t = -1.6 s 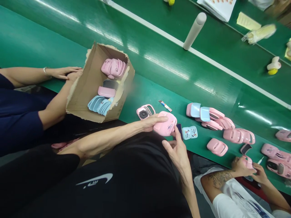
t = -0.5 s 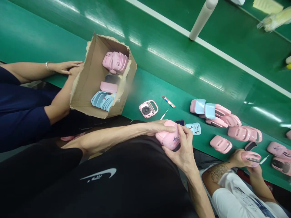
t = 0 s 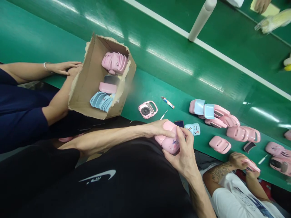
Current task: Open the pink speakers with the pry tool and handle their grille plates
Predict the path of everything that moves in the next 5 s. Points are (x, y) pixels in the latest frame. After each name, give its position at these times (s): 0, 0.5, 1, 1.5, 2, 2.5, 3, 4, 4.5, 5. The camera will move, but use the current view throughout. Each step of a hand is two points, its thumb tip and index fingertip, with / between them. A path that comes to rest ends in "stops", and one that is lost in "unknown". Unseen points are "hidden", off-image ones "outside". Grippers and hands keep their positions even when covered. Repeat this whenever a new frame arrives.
pink speaker with handle and cartoon print: (168, 137) (168, 137) (168, 137) (168, 137) (166, 135) (165, 131) (174, 128) (177, 133) (176, 130) (175, 131)
left hand: (177, 137)/(178, 133) (177, 141)/(177, 136) (176, 141)/(175, 128) (176, 141)/(173, 128) (175, 138)/(174, 128) (174, 137)/(173, 123) (171, 146)/(179, 116) (174, 134)/(180, 121) (169, 127)/(178, 122) (167, 121)/(176, 123)
right hand: (168, 148)/(178, 127) (169, 148)/(178, 128) (169, 148)/(177, 127) (168, 146)/(176, 127) (167, 144)/(175, 125) (165, 142)/(175, 124) (187, 132)/(175, 122) (179, 138)/(187, 125) (168, 134)/(186, 127) (178, 141)/(184, 124)

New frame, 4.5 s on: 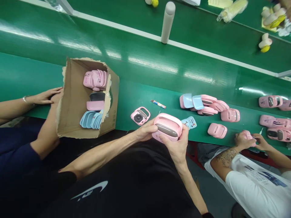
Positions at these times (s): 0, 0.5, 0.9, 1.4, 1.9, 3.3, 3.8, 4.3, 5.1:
pink speaker with handle and cartoon print: (167, 128) (166, 130) (164, 123) (164, 124) (166, 127) (167, 134) (166, 134) (165, 134) (166, 132)
left hand: (159, 128)/(168, 121) (156, 122)/(167, 122) (156, 114)/(166, 118) (156, 117)/(165, 118) (164, 136)/(168, 117) (172, 138)/(172, 125) (170, 138)/(170, 124) (172, 136)/(170, 127) (170, 133)/(168, 122)
right hand: (160, 135)/(176, 124) (170, 139)/(173, 121) (179, 124)/(170, 114) (171, 133)/(171, 116) (181, 128)/(174, 118) (172, 135)/(173, 123) (184, 115)/(182, 115) (172, 132)/(171, 125) (163, 136)/(175, 121)

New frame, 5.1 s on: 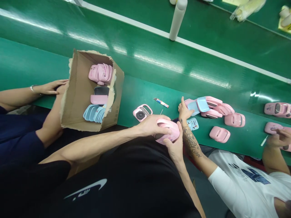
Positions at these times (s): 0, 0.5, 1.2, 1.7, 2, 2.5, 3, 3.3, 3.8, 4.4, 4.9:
pink speaker with handle and cartoon print: (168, 131) (168, 133) (171, 135) (172, 133) (173, 133) (175, 125) (173, 129) (172, 131) (169, 129) stops
left hand: (172, 133)/(170, 121) (169, 141)/(172, 128) (176, 142)/(178, 127) (174, 142)/(179, 124) (175, 141)/(179, 124) (175, 128)/(173, 117) (173, 139)/(174, 123) (174, 140)/(174, 124) (166, 139)/(165, 129) (167, 137)/(167, 131) (169, 138)/(167, 129)
right hand: (165, 136)/(177, 122) (161, 139)/(177, 123) (163, 142)/(178, 125) (166, 142)/(179, 124) (166, 141)/(180, 124) (183, 124)/(179, 118) unknown

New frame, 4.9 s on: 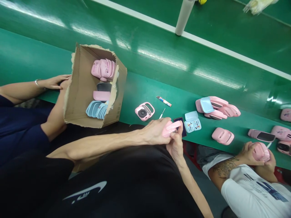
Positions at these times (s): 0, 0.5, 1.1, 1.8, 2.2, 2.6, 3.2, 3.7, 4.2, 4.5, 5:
pink speaker with handle and cartoon print: (172, 128) (171, 127) (171, 127) (152, 116) (150, 124) (155, 128) (156, 130) stops
thin white pry tool: (162, 113) (162, 113) (162, 113) (165, 109) (164, 115) (164, 125) (165, 130) stops
left hand: (171, 138)/(169, 129) (170, 135)/(169, 127) (170, 134)/(169, 128) (152, 118)/(153, 111) (152, 128)/(152, 123) (157, 134)/(159, 127) (158, 138)/(159, 130) stops
right hand: (172, 133)/(178, 121) (172, 130)/(177, 120) (170, 130)/(177, 119) (163, 110)/(166, 113) (166, 112)/(168, 113) (165, 130)/(161, 133) (166, 132)/(167, 138) (164, 133)/(169, 140) stops

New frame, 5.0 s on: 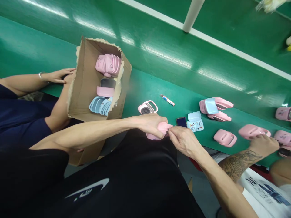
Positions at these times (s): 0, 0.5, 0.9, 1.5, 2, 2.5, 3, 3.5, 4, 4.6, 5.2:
pink speaker with handle and cartoon print: (159, 131) (158, 131) (157, 131) (157, 130) (157, 127) (161, 115) (166, 121) (168, 121) (170, 122) (173, 125) (172, 123)
thin white pry tool: (169, 130) (168, 131) (167, 130) (167, 129) (167, 125) hidden hidden hidden hidden (170, 108) (170, 108)
left hand: (162, 138)/(163, 130) (163, 137)/(163, 131) (163, 137)/(162, 132) (163, 135)/(163, 130) (163, 129)/(163, 124) (156, 107)/(163, 110) (157, 111)/(169, 113) (159, 114)/(171, 110) (159, 118)/(174, 112) (167, 137)/(176, 115) (171, 134)/(179, 117)
right hand: (170, 132)/(172, 140) (169, 133)/(171, 139) (169, 133)/(170, 137) (168, 131)/(170, 136) (171, 125)/(169, 130) (173, 113)/(174, 111) (173, 129)/(175, 114) (180, 130)/(178, 112) (182, 134)/(178, 113) (191, 131)/(190, 116) (185, 127)/(187, 116)

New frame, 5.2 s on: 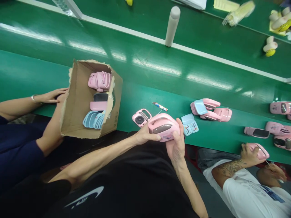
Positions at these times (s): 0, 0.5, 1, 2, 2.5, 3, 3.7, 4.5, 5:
pink speaker with handle and cartoon print: (163, 128) (162, 125) (162, 121) (155, 115) (150, 112) (159, 119) (161, 127) (161, 124) (161, 124)
pink grille plate with black backing: hidden hidden hidden (174, 125) (174, 114) stops
left hand: (162, 138)/(169, 121) (157, 130)/(163, 119) (156, 119)/(162, 111) (144, 106)/(156, 108) (139, 105)/(150, 105) (154, 111)/(159, 114) (160, 118)/(161, 122) (159, 118)/(159, 117) (158, 120)/(158, 120)
right hand: (175, 130)/(177, 119) (170, 128)/(176, 117) (166, 125)/(175, 117) (177, 123)/(174, 118) (175, 119)/(173, 118) (174, 123)/(169, 123) (179, 118)/(180, 118) (198, 136)/(199, 136) unknown

